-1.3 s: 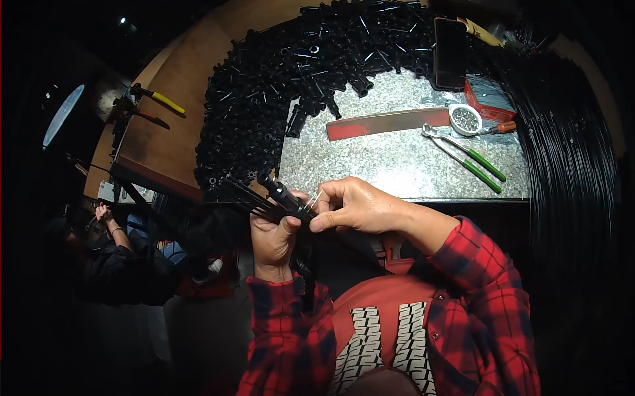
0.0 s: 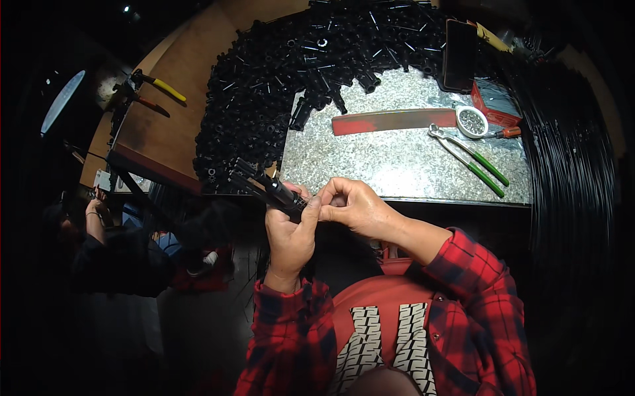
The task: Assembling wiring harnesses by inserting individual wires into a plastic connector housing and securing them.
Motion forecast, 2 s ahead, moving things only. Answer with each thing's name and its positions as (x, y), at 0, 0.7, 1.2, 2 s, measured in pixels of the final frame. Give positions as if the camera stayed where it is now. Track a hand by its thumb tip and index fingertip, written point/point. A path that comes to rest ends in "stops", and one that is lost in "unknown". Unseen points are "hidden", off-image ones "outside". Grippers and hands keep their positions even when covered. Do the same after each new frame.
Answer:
black plastic housing with wire bundle: (278, 194) (291, 201) (281, 197) (303, 209)
green-handled pliers: (467, 158) (467, 158) (469, 155) (416, 185)
left hand: (314, 198)/(303, 191) (328, 203)/(318, 190) (320, 195)/(317, 193) (355, 232)/(329, 198)
right hand: (317, 211)/(323, 207) (348, 215)/(348, 188) (462, 172)/(476, 166) (440, 186)/(451, 170)

